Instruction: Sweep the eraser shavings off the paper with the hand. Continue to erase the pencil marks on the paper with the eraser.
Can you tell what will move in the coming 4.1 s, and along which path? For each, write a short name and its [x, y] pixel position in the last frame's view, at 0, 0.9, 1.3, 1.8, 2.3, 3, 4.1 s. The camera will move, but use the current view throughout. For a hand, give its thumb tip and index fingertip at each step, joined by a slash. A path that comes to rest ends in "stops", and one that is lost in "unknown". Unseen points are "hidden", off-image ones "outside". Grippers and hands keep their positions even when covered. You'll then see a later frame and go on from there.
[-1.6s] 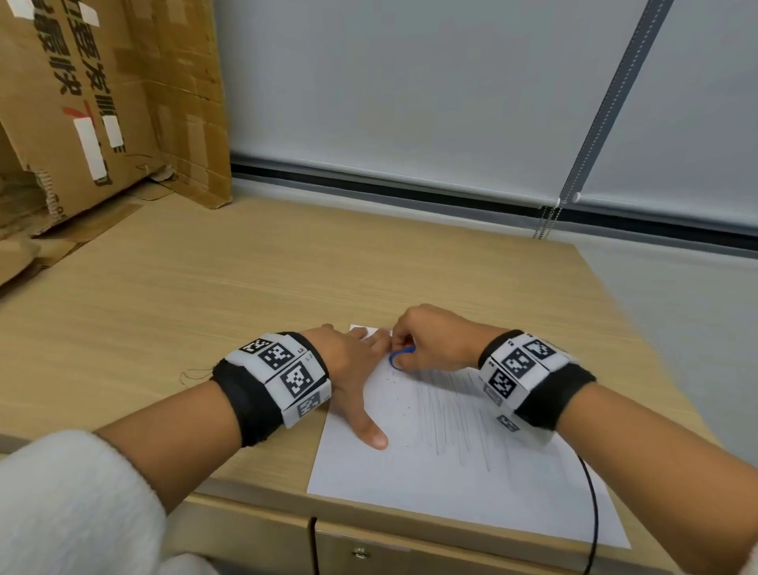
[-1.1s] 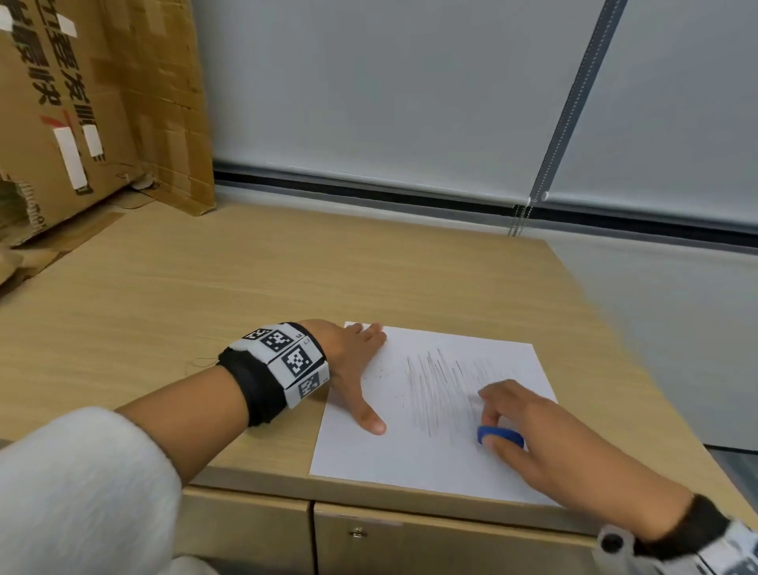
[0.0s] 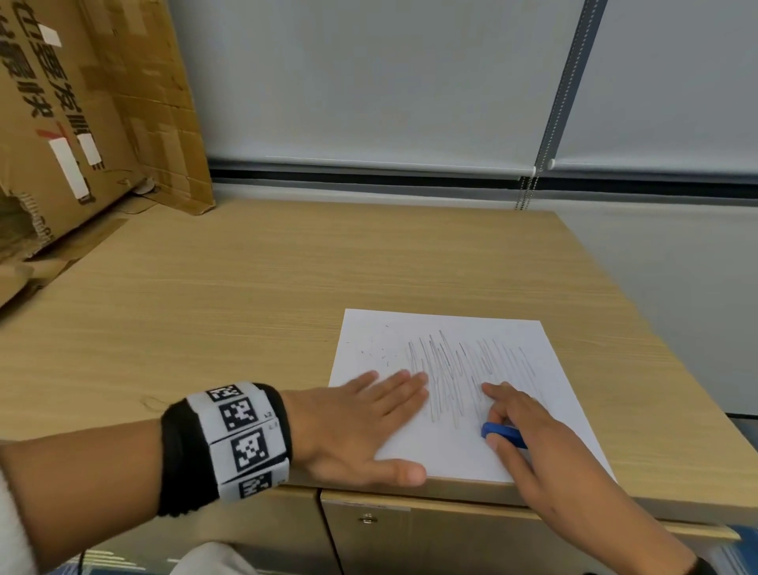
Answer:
blue eraser: [502, 433] [508, 435] [506, 435] [500, 418] [402, 322] [396, 327] [403, 336]
left hand: [419, 477]/[425, 388] [438, 424]/[435, 362] [406, 412]/[403, 353] [393, 391]/[383, 321] [392, 398]/[383, 325] [390, 396]/[389, 316] [388, 401]/[397, 322]
right hand: [484, 436]/[473, 403] [485, 435]/[474, 394] [485, 438]/[474, 405] [481, 419]/[474, 410] [401, 325]/[402, 325] [397, 330]/[402, 332] [404, 341]/[405, 340]

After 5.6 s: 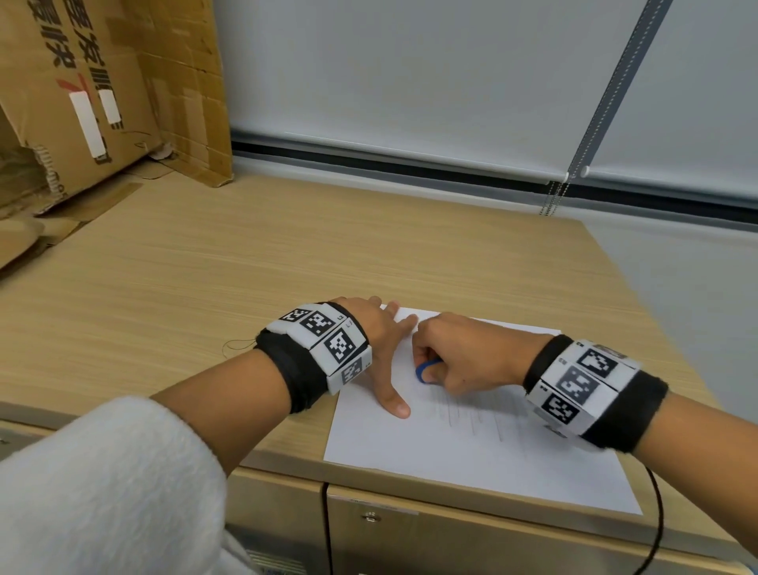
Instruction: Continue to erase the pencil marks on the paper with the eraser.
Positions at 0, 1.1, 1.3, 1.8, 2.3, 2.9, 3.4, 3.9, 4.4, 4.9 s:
blue eraser: [426, 369] [432, 393] [422, 336] [426, 349] [426, 322] [415, 316] [419, 340] [429, 336] [417, 326] [418, 345]
right hand: [426, 374]/[426, 375] [432, 397]/[434, 404] [426, 337]/[434, 343] [428, 348]/[430, 354] [430, 321]/[433, 325] [420, 316]/[421, 320] [420, 338]/[421, 339] [430, 335]/[430, 339] [420, 326]/[420, 328] [419, 343]/[418, 345]

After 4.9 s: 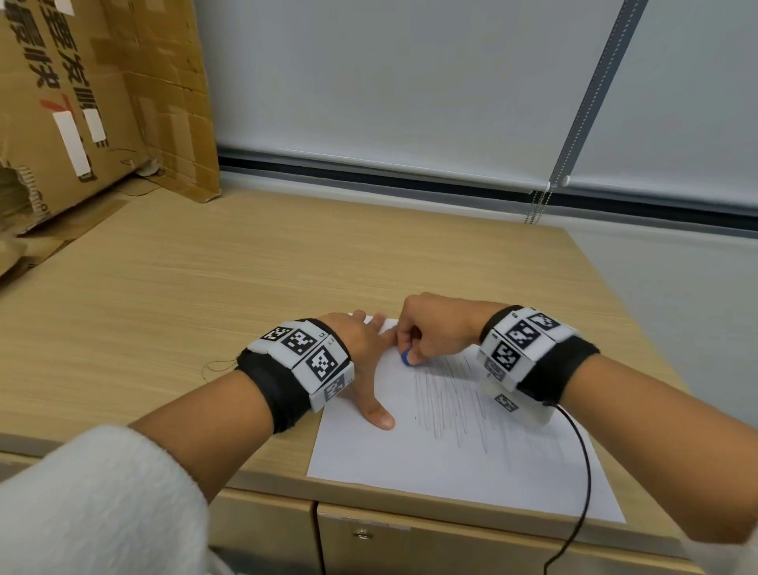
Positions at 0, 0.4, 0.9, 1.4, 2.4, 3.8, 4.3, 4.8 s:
blue eraser: [406, 357] [416, 361] [416, 387] [411, 386] [423, 419] [419, 383] [414, 342] [425, 373]
left hand: [383, 428]/[403, 328] [384, 429]/[412, 331] [383, 429]/[409, 329] [384, 432]/[410, 336] [391, 442]/[407, 333] stops
right hand: [407, 354]/[407, 356] [415, 361]/[416, 362] [416, 382]/[415, 384] [410, 383]/[412, 382] [417, 420]/[418, 421] [418, 380]/[417, 381] [412, 342]/[413, 343] [423, 371]/[421, 370]

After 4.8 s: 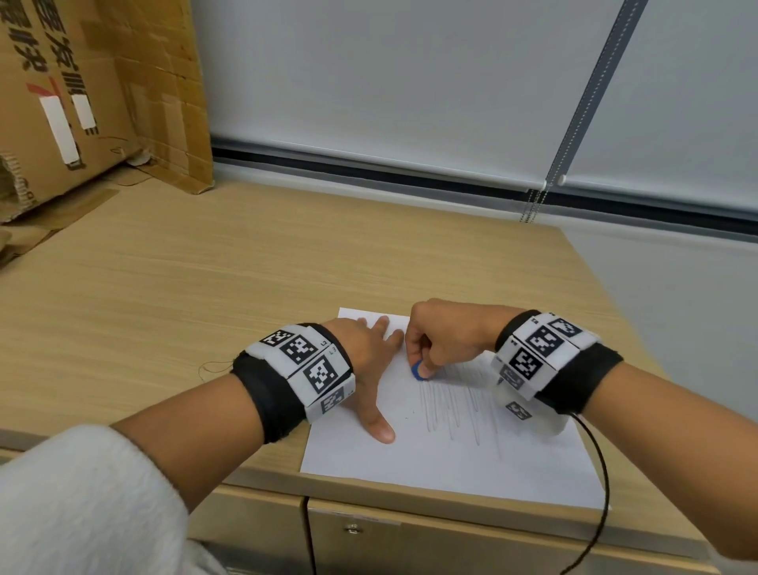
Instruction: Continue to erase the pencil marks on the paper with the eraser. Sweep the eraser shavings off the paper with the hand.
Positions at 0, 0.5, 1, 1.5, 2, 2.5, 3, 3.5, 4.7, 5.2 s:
blue eraser: [418, 370] [420, 378] [418, 386] [422, 409] [407, 338] [403, 369] [436, 388] [522, 447] stops
left hand: [380, 439]/[404, 328] [383, 440]/[402, 328] [382, 439]/[402, 328] [382, 441]/[401, 328] [383, 439]/[393, 325] [383, 438]/[392, 329] [383, 436]/[390, 322] [390, 455]/[393, 335] [470, 420]/[442, 349] [422, 376]/[390, 320]
right hand: [416, 368]/[414, 366] [418, 379]/[416, 377] [417, 387]/[418, 386] [420, 414]/[420, 412] [408, 338]/[409, 338] [407, 367]/[403, 367] [434, 394]/[432, 392] [507, 449]/[493, 402] [507, 450]/[509, 449] [507, 450]/[506, 453]

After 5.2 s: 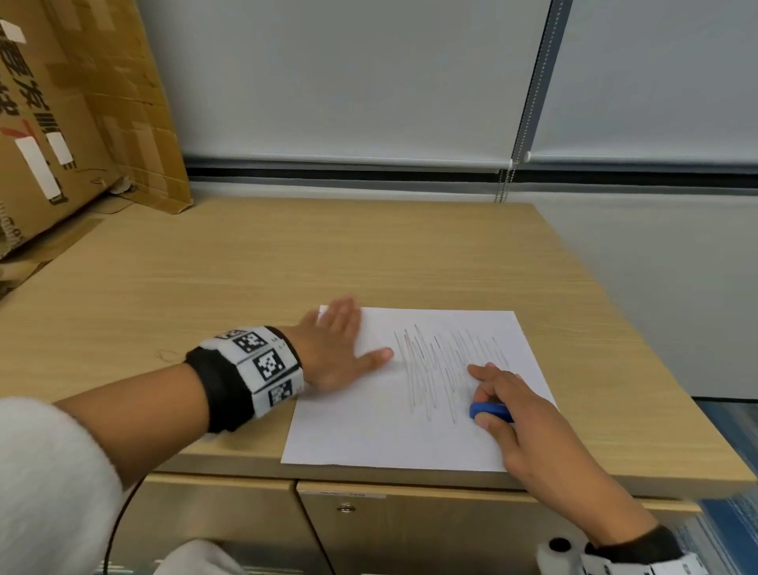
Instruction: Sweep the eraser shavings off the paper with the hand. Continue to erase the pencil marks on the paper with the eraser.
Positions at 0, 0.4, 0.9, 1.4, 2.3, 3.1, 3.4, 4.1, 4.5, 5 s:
blue eraser: [489, 410] [490, 410] [489, 411] [442, 327] [400, 336] [397, 318] [398, 320] [403, 350] [404, 366] [407, 371]
left hand: [391, 356]/[361, 308] [356, 362]/[327, 316] [373, 374]/[357, 309] [376, 398]/[374, 320] [379, 401]/[385, 314] [379, 401]/[386, 312] stops
right hand: [475, 416]/[472, 417] [476, 416]/[465, 391] [474, 415]/[464, 401] [431, 333]/[427, 332] [398, 340]/[398, 337] [398, 326]/[397, 322] [398, 328]/[397, 321] [403, 361]/[402, 352] [403, 373]/[404, 364] [408, 378]/[408, 369]

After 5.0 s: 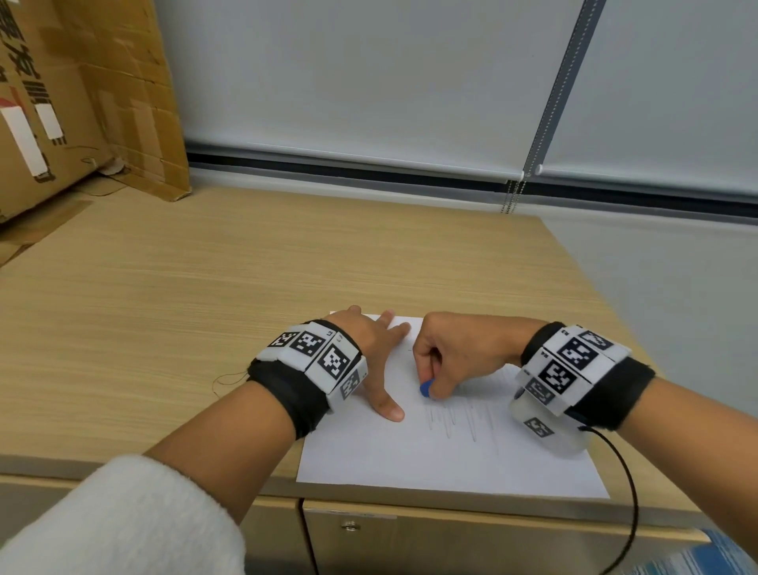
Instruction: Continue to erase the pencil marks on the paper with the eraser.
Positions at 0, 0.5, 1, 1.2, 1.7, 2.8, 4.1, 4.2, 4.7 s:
blue eraser: [426, 388] [425, 384] [426, 402] [429, 424] [429, 410] [428, 372] [420, 326] [421, 334] [423, 344]
right hand: [427, 395]/[427, 385] [427, 396]/[428, 388] [425, 409]/[427, 404] [427, 430]/[427, 426] [425, 416]/[427, 412] [424, 374]/[422, 369] [418, 333]/[417, 331] [419, 340]/[419, 338] [424, 351]/[421, 347]

